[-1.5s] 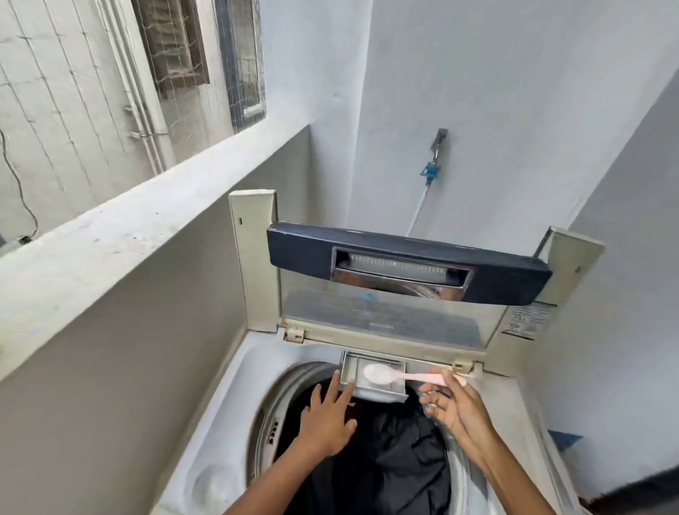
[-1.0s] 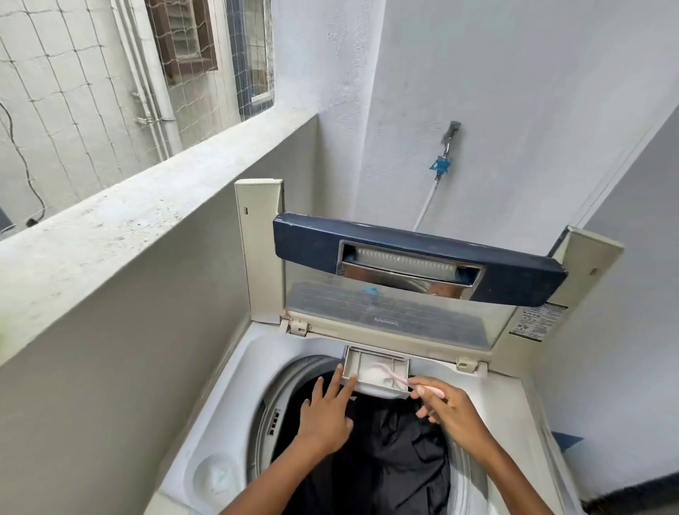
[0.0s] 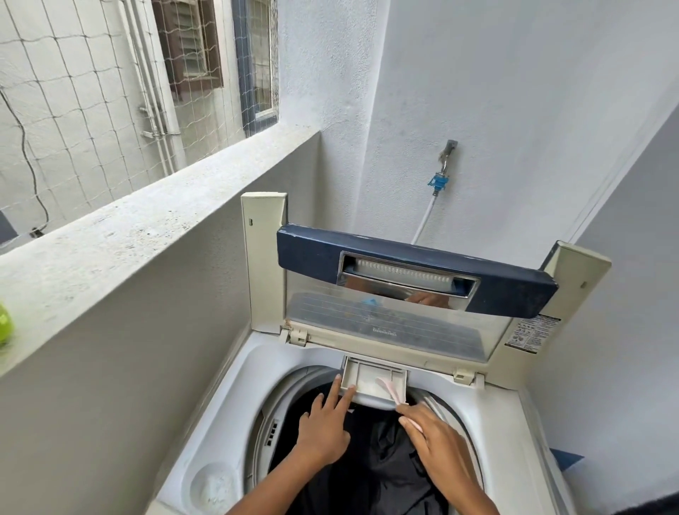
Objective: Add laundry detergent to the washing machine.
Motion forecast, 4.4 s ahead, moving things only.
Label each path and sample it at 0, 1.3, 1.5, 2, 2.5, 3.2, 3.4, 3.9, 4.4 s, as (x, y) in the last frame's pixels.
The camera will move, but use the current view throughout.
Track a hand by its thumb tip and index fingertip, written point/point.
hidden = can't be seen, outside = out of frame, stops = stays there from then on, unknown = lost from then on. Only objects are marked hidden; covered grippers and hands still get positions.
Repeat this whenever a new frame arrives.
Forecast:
pink plastic spoon: (400, 405) hidden hidden outside outside hidden hidden hidden hidden
left hand: (342, 428)/(353, 383) outside outside outside (165, 370)/(184, 366) (325, 365)/(338, 391) (323, 362)/(338, 390) (346, 381)/(349, 388) (345, 376)/(350, 385)
right hand: (401, 414)/(390, 410) outside outside outside (219, 252)/(214, 260) (435, 407)/(410, 416) (435, 398)/(410, 407) (406, 403)/(403, 405) (400, 391)/(398, 395)

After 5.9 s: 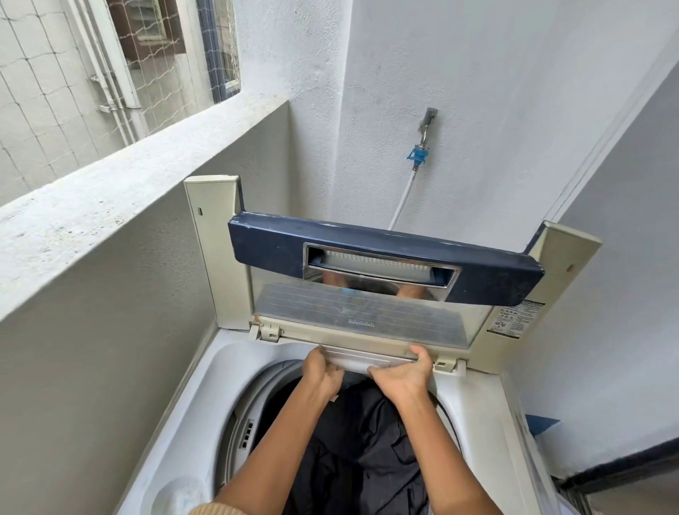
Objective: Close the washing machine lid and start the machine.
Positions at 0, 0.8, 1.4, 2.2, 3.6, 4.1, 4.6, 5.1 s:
white detergent drawer: (359, 360) (350, 382) (350, 382) hidden hidden hidden hidden hidden
blue and cream washing machine lid: (371, 285) (371, 283) (374, 296) (356, 395) (345, 420) (345, 426) (347, 435) (347, 435)
left hand: (332, 348)/(336, 345) (331, 264)/(340, 207) (323, 287)/(335, 225) (284, 440)/(303, 389) outside/(306, 463) outside/(311, 451) outside outside
right hand: (398, 343)/(388, 338) (415, 273)/(427, 197) (417, 308)/(426, 251) (440, 459)/(436, 410) outside outside outside outside

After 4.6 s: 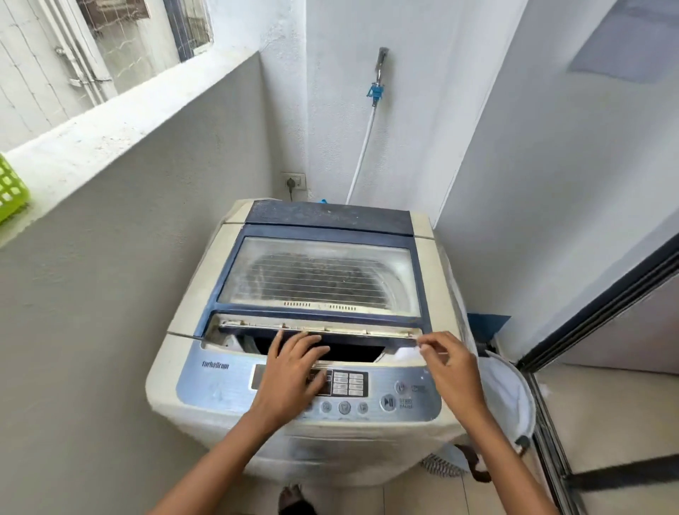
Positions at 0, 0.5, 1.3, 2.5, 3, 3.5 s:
left hand: (325, 369)/(326, 353) (327, 392)/(323, 354) (280, 386)/(278, 357) (251, 341)/(288, 346) (259, 342)/(292, 353) (259, 342)/(292, 354)
right hand: (424, 347)/(415, 343) (393, 425)/(403, 398) (386, 420)/(403, 394) (377, 347)/(344, 353) (368, 351)/(339, 362) (371, 356)/(341, 363)

